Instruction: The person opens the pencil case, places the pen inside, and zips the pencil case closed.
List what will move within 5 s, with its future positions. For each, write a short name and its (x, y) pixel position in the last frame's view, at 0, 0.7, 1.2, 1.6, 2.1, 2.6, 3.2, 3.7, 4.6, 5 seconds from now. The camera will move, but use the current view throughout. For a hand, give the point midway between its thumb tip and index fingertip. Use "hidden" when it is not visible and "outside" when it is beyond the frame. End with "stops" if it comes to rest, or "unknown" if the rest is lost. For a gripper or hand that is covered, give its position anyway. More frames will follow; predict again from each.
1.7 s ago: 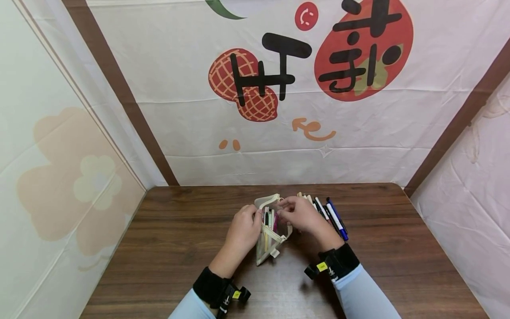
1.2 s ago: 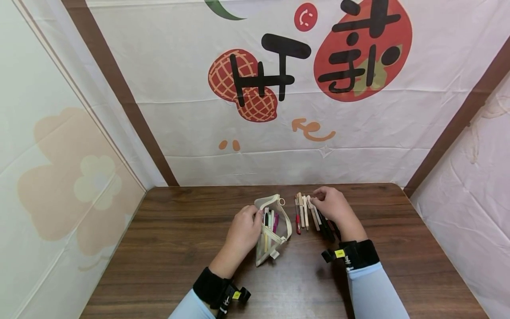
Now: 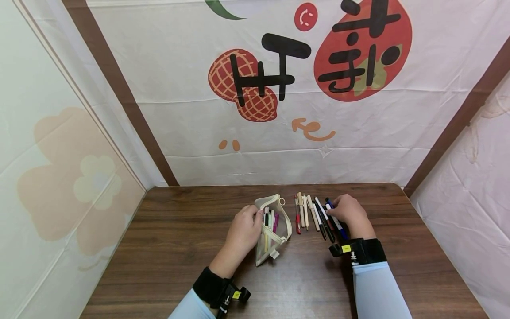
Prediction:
white marker with blue cap: (336, 221) (336, 219) (337, 218) (335, 214) (323, 207) (309, 205) (287, 211) (276, 218) (267, 221) (266, 220)
right hand: (320, 209) (321, 211) (325, 208) (321, 202) (312, 189) (302, 186) (283, 194) (270, 205) (263, 212) (281, 201)

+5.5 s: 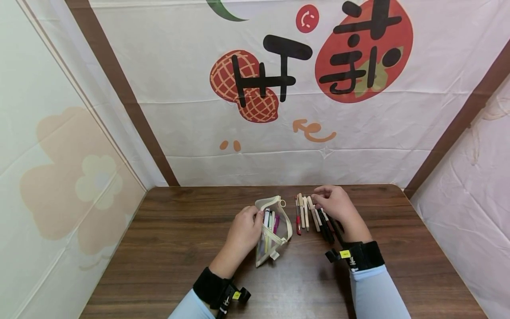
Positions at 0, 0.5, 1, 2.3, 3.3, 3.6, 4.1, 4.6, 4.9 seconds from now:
slim blue pen: (335, 216) (335, 216) (332, 214) (331, 214) (334, 206) (333, 203) (320, 197) (297, 203) (283, 213)
right hand: (302, 193) (319, 199) (324, 206) (318, 213) (323, 202) (322, 196) (312, 184) (290, 188) (276, 198)

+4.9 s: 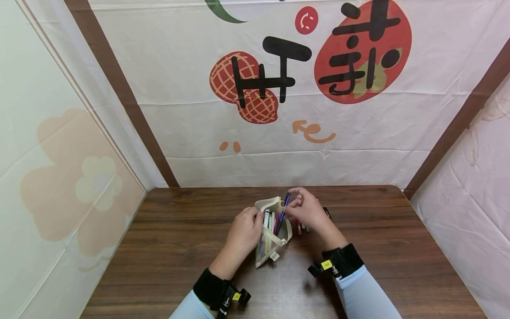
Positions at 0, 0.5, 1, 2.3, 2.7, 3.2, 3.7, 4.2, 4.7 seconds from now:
slim blue pen: (283, 214) (271, 220) stops
right hand: (276, 199) (262, 212) (267, 211) (314, 201) (319, 208) (318, 213) stops

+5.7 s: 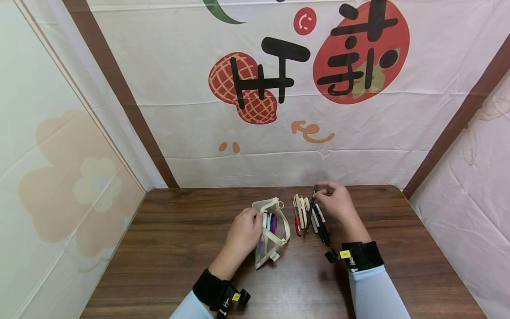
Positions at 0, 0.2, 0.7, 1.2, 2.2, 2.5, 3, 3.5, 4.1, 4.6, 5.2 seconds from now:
thin black pen: (311, 209) (300, 208) (278, 216) (269, 223) hidden hidden hidden hidden hidden hidden hidden
white pen with dark grip: (321, 215) (321, 215) (321, 215) (321, 215) (321, 215) (321, 215) (322, 214) (323, 213) (323, 210) (316, 203) (296, 204)
right hand: (305, 189) (296, 190) (274, 201) (262, 215) (301, 204) (309, 208) (311, 214) (313, 217) (314, 213) (304, 201) (285, 203)

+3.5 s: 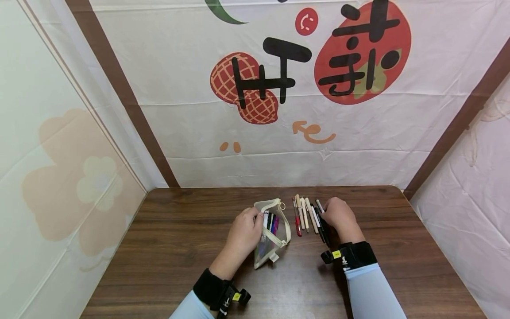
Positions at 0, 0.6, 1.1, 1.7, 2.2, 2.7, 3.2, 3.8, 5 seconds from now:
white pen with dark grip: (324, 214) (324, 211) (317, 204) (297, 205) (280, 217) (273, 222) (269, 221) (268, 221) hidden
right hand: (314, 217) (315, 213) (305, 201) (286, 203) (270, 215) (263, 223) (260, 225) (277, 210) (304, 207)

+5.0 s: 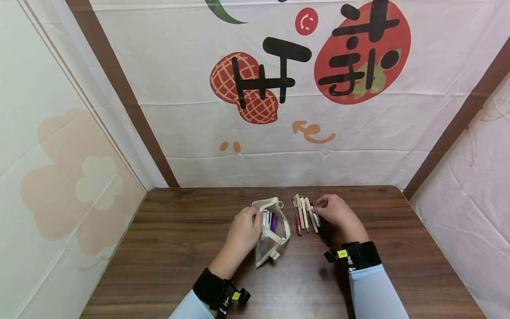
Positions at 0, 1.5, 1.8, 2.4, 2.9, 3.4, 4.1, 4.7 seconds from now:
black gel pen: (323, 227) (322, 220) (322, 217) (312, 206) (296, 205) (278, 214) (271, 223) (270, 222)
right hand: (304, 207) (312, 216) (311, 211) (302, 199) (286, 198) (270, 211) (266, 220) (279, 210)

